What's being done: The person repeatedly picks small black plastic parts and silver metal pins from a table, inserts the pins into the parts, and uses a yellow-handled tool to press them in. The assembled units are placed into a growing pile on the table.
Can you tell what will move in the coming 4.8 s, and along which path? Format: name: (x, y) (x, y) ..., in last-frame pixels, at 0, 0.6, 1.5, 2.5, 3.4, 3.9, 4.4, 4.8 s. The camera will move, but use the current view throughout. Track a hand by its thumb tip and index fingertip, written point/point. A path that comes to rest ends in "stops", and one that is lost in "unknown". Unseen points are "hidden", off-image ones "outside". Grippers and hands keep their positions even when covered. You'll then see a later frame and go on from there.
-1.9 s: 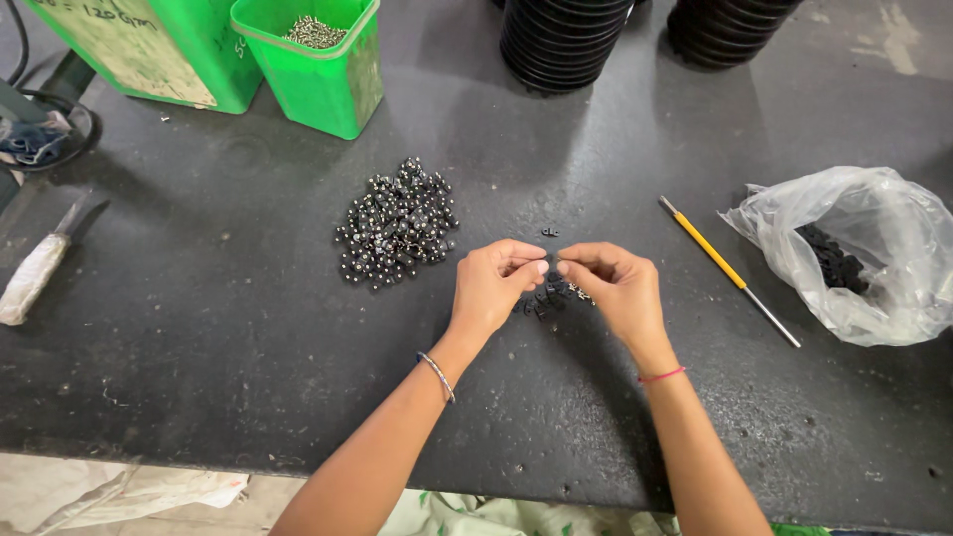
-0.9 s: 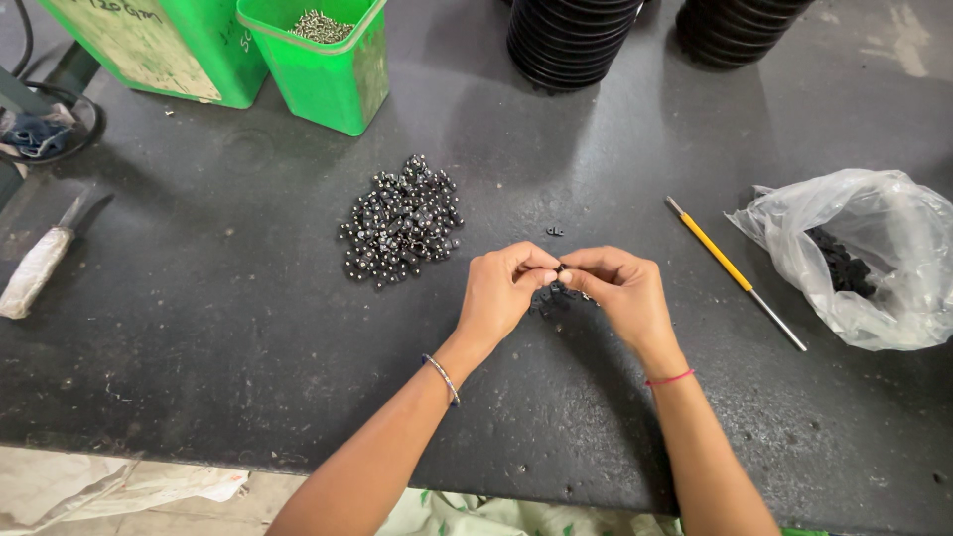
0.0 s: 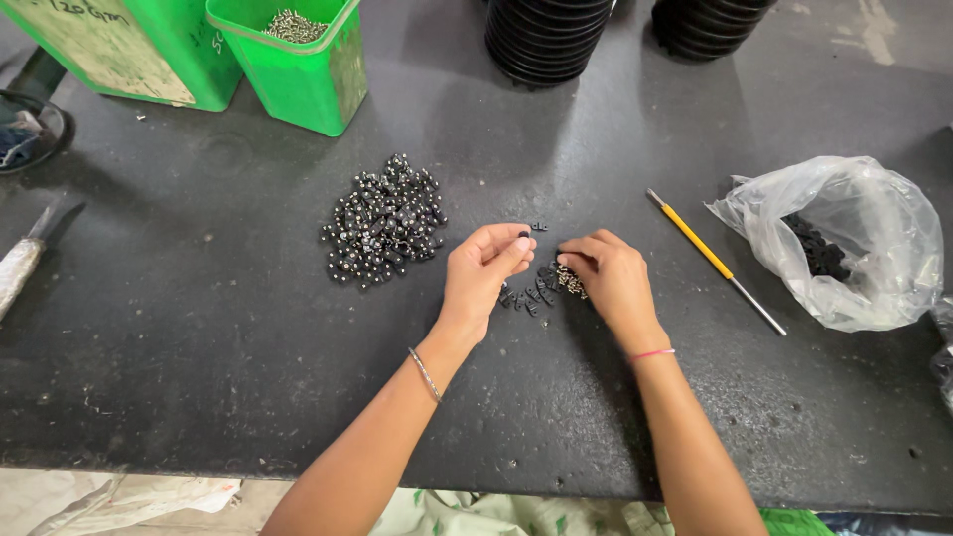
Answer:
small black plastic part: (524, 235) (538, 246) (549, 259) hidden hidden hidden hidden hidden
small black plastic part: hidden hidden hidden (545, 279) (543, 250) (547, 253) (550, 248) (515, 232)
left hand: (523, 244)/(525, 232) (535, 256)/(534, 246) (540, 266)/(541, 261) (533, 281)/(547, 271) (533, 250)/(535, 250) (537, 256)/(539, 250) (541, 255)/(543, 246) (517, 241)/(520, 229)

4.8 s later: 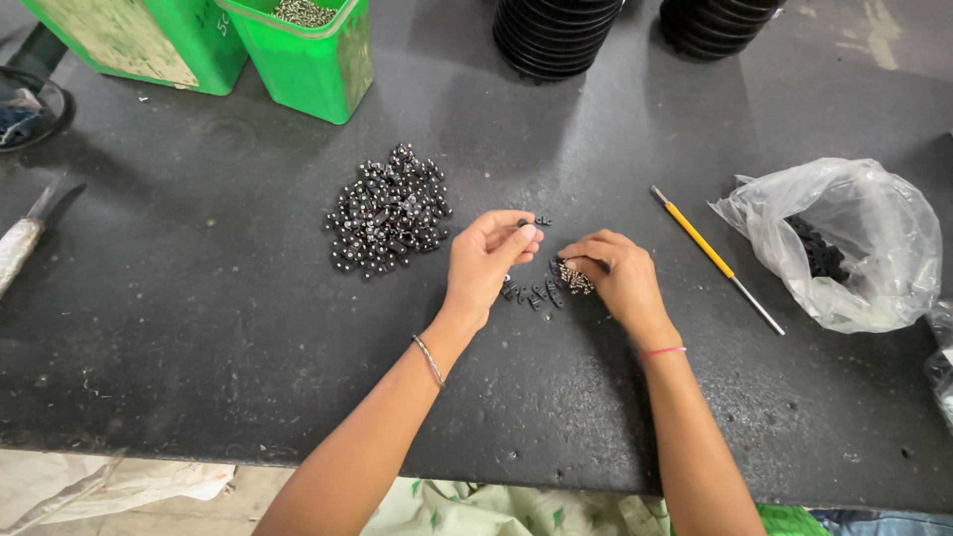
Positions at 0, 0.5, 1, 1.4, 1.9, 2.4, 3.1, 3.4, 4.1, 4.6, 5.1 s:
small black plastic part: (524, 223) (543, 243) (550, 246) (550, 249) (557, 252) hidden hidden hidden hidden hidden hidden
left hand: (526, 232)/(529, 220) (540, 251)/(536, 244) (544, 254)/(541, 249) (546, 257)/(544, 250) (550, 258)/(549, 252) (439, 203)/(438, 184) (540, 274)/(532, 267) (530, 270)/(523, 261) (523, 256)/(521, 237) (535, 253)/(536, 243) (538, 254)/(541, 246)
right hand: (568, 263)/(565, 251) (568, 250)/(571, 244) (562, 252)/(560, 244) (562, 254)/(559, 246) (565, 255)/(560, 244) (635, 226)/(635, 218) (573, 263)/(572, 250) (563, 271)/(560, 260) (557, 258)/(558, 248) stops

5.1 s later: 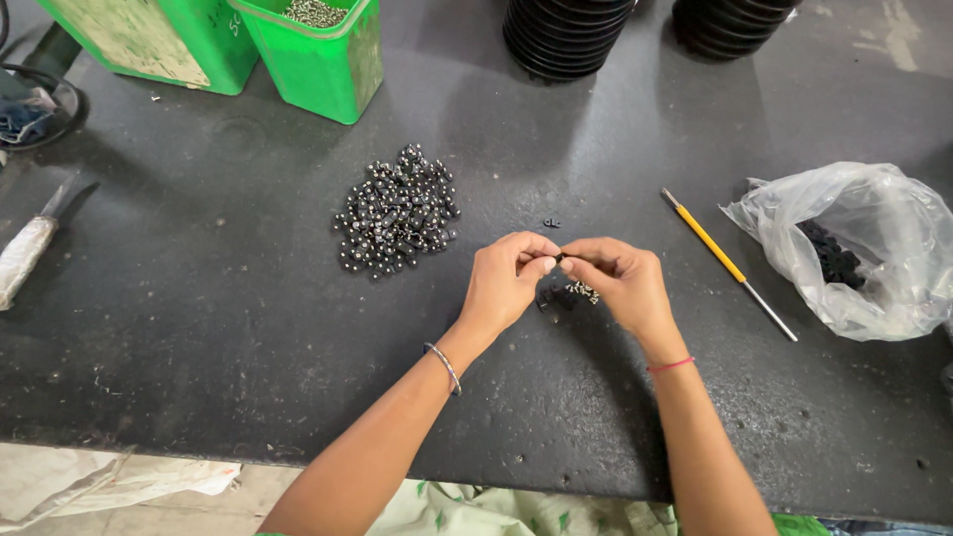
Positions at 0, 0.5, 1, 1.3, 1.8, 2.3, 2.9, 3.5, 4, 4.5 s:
small black plastic part: (558, 259) (562, 251) (549, 241) (539, 233) (535, 239) (555, 243) (560, 251) (564, 264) (565, 262) (557, 252)
left hand: (549, 259)/(551, 250) (552, 258)/(556, 246) (541, 241)/(546, 235) (535, 239)/(545, 221) (534, 245)/(542, 236) (549, 251)/(550, 241) (552, 254)/(550, 245) (563, 266)/(550, 259) (563, 269)/(572, 244) (561, 260)/(564, 241)
right hand: (569, 263)/(567, 253) (571, 259)/(568, 248) (580, 256)/(582, 238) (571, 272)/(569, 259) (573, 265)/(576, 259) (566, 254)/(571, 247) (569, 253)/(571, 254) (571, 261)/(565, 256) (573, 258)/(571, 257) (638, 246)/(645, 233)

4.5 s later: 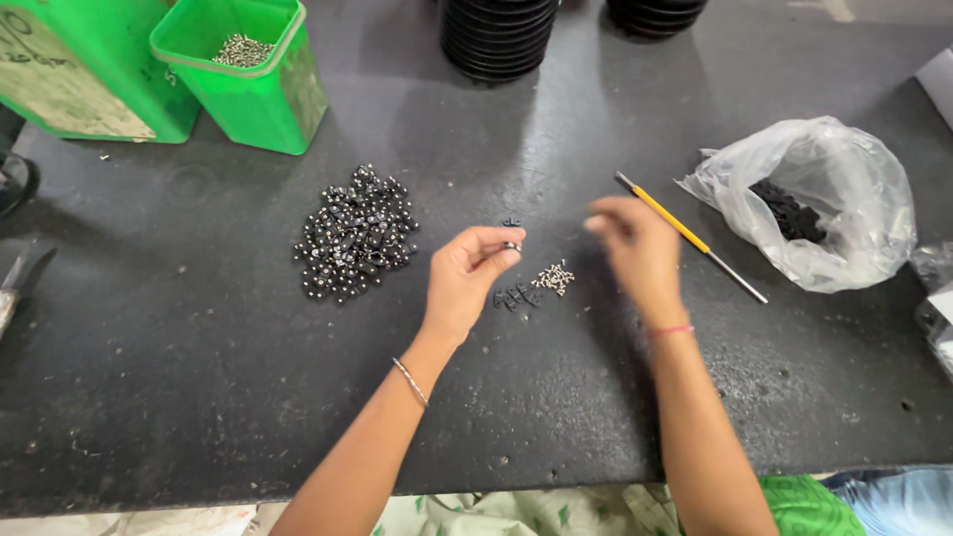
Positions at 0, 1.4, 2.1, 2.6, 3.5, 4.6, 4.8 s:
yellow-handled metal tool: (692, 238) (610, 238) (662, 241) (710, 235) stops
small black plastic part: (511, 246) (492, 238) hidden hidden hidden hidden hidden
small black plastic part: hidden hidden hidden hidden (499, 252) (515, 253) (520, 255)
left hand: (515, 253)/(517, 234) (487, 242)/(493, 230) (440, 221)/(441, 208) (467, 291)/(466, 273) (490, 252)/(497, 242) (508, 261)/(510, 251) (513, 261)/(514, 251)
right hand: (595, 228)/(601, 214) (559, 242)/(555, 234) (615, 223)/(615, 211) (629, 222)/(628, 208) (554, 264)/(553, 254) (524, 261)/(523, 251) (532, 258)/(527, 249)

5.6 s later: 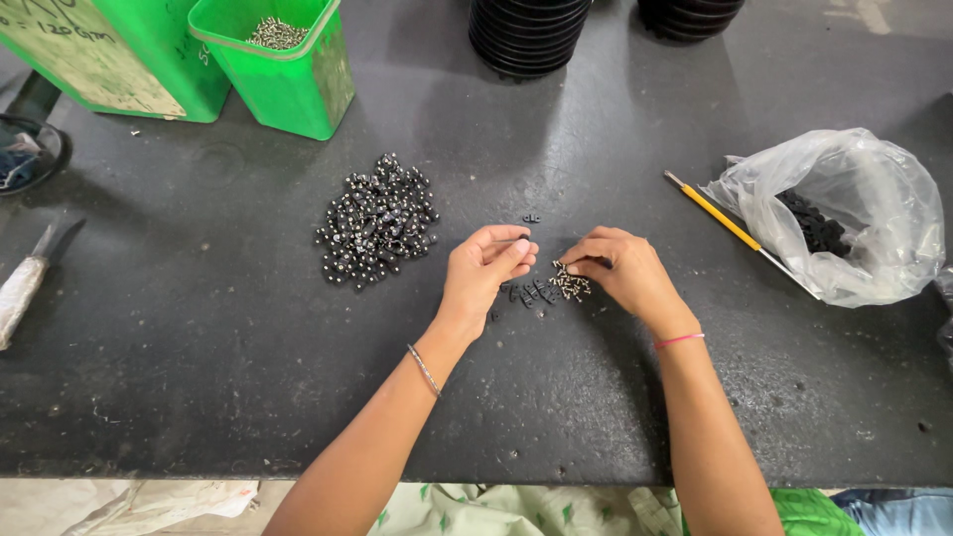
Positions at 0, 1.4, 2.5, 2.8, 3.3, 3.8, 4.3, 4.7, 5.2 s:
small black plastic part: (526, 238) (542, 255) hidden hidden hidden hidden hidden hidden hidden
left hand: (522, 246)/(526, 233) (532, 262)/(532, 255) (464, 229)/(463, 213) (497, 288)/(509, 276) (497, 285)/(495, 278) (514, 248)/(515, 233) (522, 248)/(521, 242) (521, 249)/(521, 247) (525, 242)/(524, 229)
right hand: (571, 269)/(566, 259) (548, 253)/(548, 248) (594, 240)/(592, 230) (586, 254)/(580, 239) (566, 260)/(564, 253) (543, 246)/(547, 237) (538, 248)/(542, 240) (539, 249)/(538, 238) (571, 244)/(567, 230)

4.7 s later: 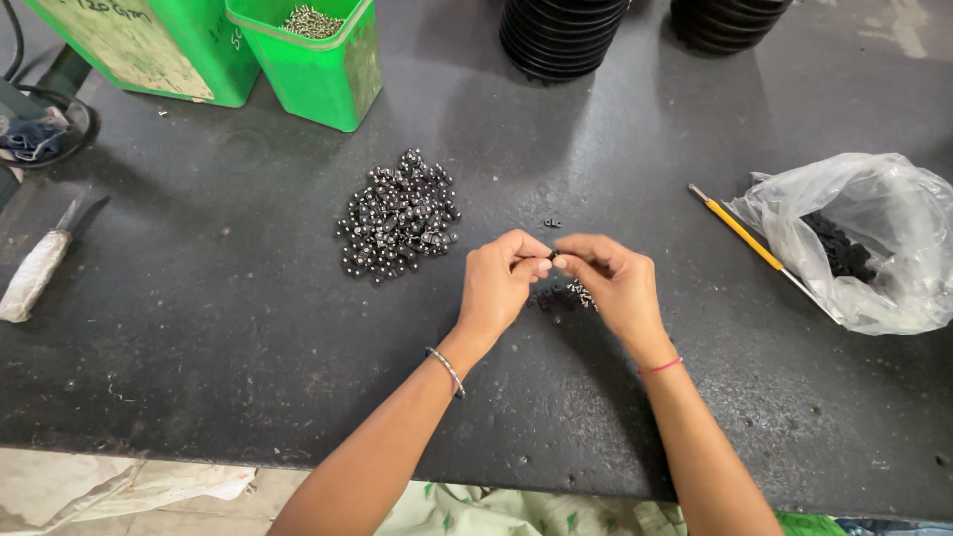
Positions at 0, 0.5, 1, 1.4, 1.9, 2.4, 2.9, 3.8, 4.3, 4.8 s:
small black plastic part: (552, 256) (548, 241) (537, 238) (550, 244) (560, 253) (564, 262) (548, 245) hidden hidden hidden
small black plastic part: (552, 223) (552, 223) (552, 223) (552, 223) (552, 223) (552, 223) (552, 223) (568, 232) (574, 235) (581, 264)
left hand: (544, 257)/(544, 255) (549, 251)/(548, 237) (539, 242)/(529, 238) (549, 253)/(549, 241) (557, 260)/(554, 253) (553, 263)/(553, 257) (532, 246)/(535, 238) (561, 232)/(565, 221) (570, 235)/(573, 229) (572, 272)/(571, 255)
right hand: (563, 258)/(562, 247) (594, 255)/(591, 241) (570, 271)/(576, 266) (580, 248)/(578, 238) (570, 258)/(572, 247) (572, 263)/(569, 253) (573, 259)/(573, 234) (611, 282)/(608, 269) (618, 271)/(619, 264) (595, 271)/(598, 262)

